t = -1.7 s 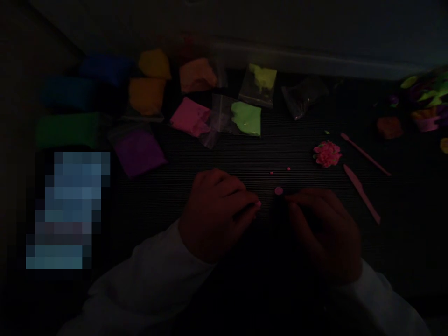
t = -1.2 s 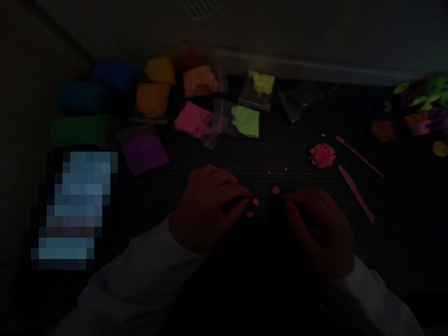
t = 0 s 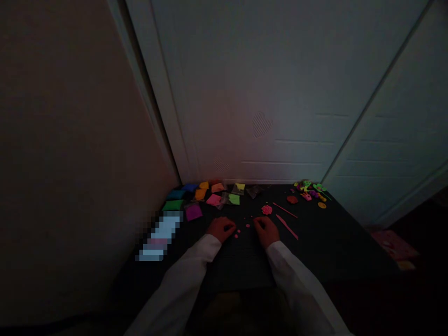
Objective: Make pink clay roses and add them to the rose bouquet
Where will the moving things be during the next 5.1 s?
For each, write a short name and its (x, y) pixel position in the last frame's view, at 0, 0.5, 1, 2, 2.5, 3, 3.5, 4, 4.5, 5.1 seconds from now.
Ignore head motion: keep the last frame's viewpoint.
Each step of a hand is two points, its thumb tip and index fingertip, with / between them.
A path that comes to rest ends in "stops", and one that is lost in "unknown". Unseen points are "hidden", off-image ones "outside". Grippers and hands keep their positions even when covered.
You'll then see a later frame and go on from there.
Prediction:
small pink clay petal: (239, 231) (239, 231) (239, 232) (241, 227) (239, 224) (238, 218) (239, 220) (239, 217) stops
left hand: (236, 228)/(236, 228) (238, 229)/(238, 224) (238, 230)/(238, 225) (240, 233)/(242, 231) (239, 227)/(240, 228) (239, 222)/(240, 223) (238, 222)/(240, 222) stops
right hand: (256, 222)/(254, 222) (252, 217)/(252, 217) (251, 217)/(249, 217) (246, 216)/(244, 216) (260, 207)/(257, 205) (256, 214)/(252, 211) (261, 214)/(257, 214) (272, 208)/(266, 208) (263, 218)/(259, 219) (262, 208)/(256, 200)

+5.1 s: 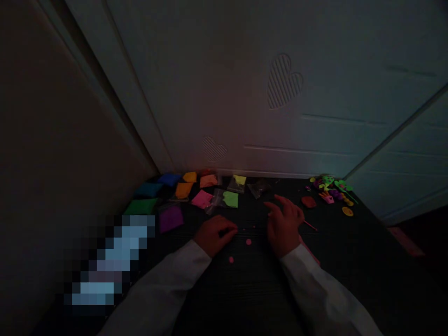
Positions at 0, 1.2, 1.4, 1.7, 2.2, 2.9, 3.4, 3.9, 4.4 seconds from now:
left hand: (233, 232)/(235, 230) (236, 237)/(239, 232) (237, 239)/(240, 232) (239, 238)/(238, 223) (242, 240)/(242, 221) stops
right hand: (270, 219)/(262, 207) (267, 230)/(261, 226) (252, 238)/(246, 231) (250, 235)/(247, 229) (248, 238)/(246, 231) (249, 238)/(247, 233) (248, 237)/(247, 235) (250, 237)/(246, 232) (247, 238)/(246, 236)

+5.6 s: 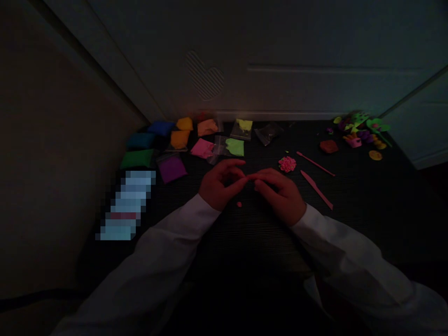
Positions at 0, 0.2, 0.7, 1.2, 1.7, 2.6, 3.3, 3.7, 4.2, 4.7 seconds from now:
small pink clay petal: (249, 177) (249, 182) (259, 176) (260, 175) (256, 176) (251, 181) (250, 177) (250, 176) (262, 174) (268, 169)
left hand: (248, 183)/(245, 164) (248, 184)/(246, 164) (246, 180)/(245, 165) (246, 179)/(245, 166) (248, 184)/(247, 167) (249, 184)/(247, 170) (244, 181)/(249, 174) (243, 182)/(247, 176) (250, 185)/(251, 175) (259, 189)/(259, 184)
right hand: (257, 184)/(248, 179) (252, 186)/(249, 182) (260, 178)/(258, 178) (262, 176)/(260, 177) (258, 180)/(255, 178) (256, 186)/(250, 183) (255, 185)/(248, 179) (255, 187)/(250, 175) (265, 177)/(263, 175) (271, 174)/(270, 172)

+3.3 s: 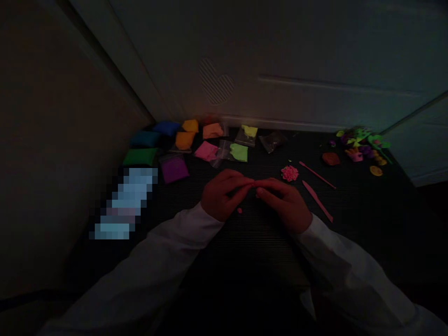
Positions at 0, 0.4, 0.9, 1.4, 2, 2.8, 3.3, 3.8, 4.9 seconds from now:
small pink clay petal: (254, 184) (254, 183) (267, 182) (273, 178) (272, 178) (269, 178) (269, 178) (267, 180) (256, 188)
small pink clay disc: (258, 195) (258, 195) (258, 195) hidden hidden hidden hidden hidden (246, 198)
left hand: (248, 188)/(253, 181) (247, 188)/(252, 183) (253, 192)/(255, 182) (262, 197)/(261, 191) (260, 198)/(261, 194) (259, 196)/(261, 191) (260, 197)/(261, 192) (255, 198)/(256, 196) (246, 200)/(248, 195)
right hand: (259, 192)/(252, 185) (259, 194)/(254, 182) (270, 185)/(268, 183) (276, 183)/(275, 181) (275, 182)/(273, 180) (272, 182)/(270, 180) (271, 182)/(269, 181) (269, 184)/(267, 183) (259, 192)/(257, 191)

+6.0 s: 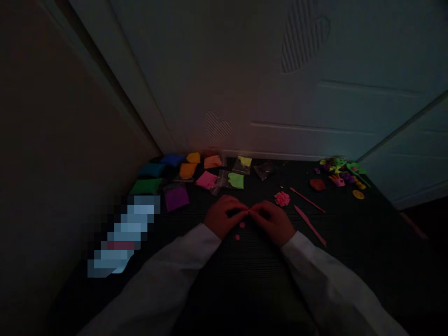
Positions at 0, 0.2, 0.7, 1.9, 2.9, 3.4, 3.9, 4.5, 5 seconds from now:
small pink clay petal: (249, 212) (250, 211) (250, 208) (250, 214) (251, 211) (267, 202) (262, 205) (255, 211) (254, 211)
right hand: (251, 214)/(250, 213) (252, 212)/(250, 212) (253, 212)/(251, 209) (254, 216)/(251, 213) (254, 215)/(251, 212) (268, 204)/(264, 203) (264, 207)/(261, 206) (256, 214)/(251, 213) (259, 212)/(251, 216)

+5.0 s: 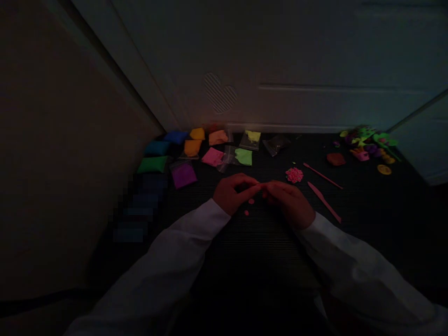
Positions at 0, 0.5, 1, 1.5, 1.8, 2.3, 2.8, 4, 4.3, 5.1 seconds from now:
left hand: (260, 188)/(260, 186) (260, 187)/(260, 186) (256, 184)/(257, 184) (168, 153)/(177, 156) (162, 154)/(173, 156) (257, 189)/(256, 180) (258, 190)/(257, 180) (257, 187)/(259, 184) (257, 188)/(258, 185) (261, 190)/(260, 187)

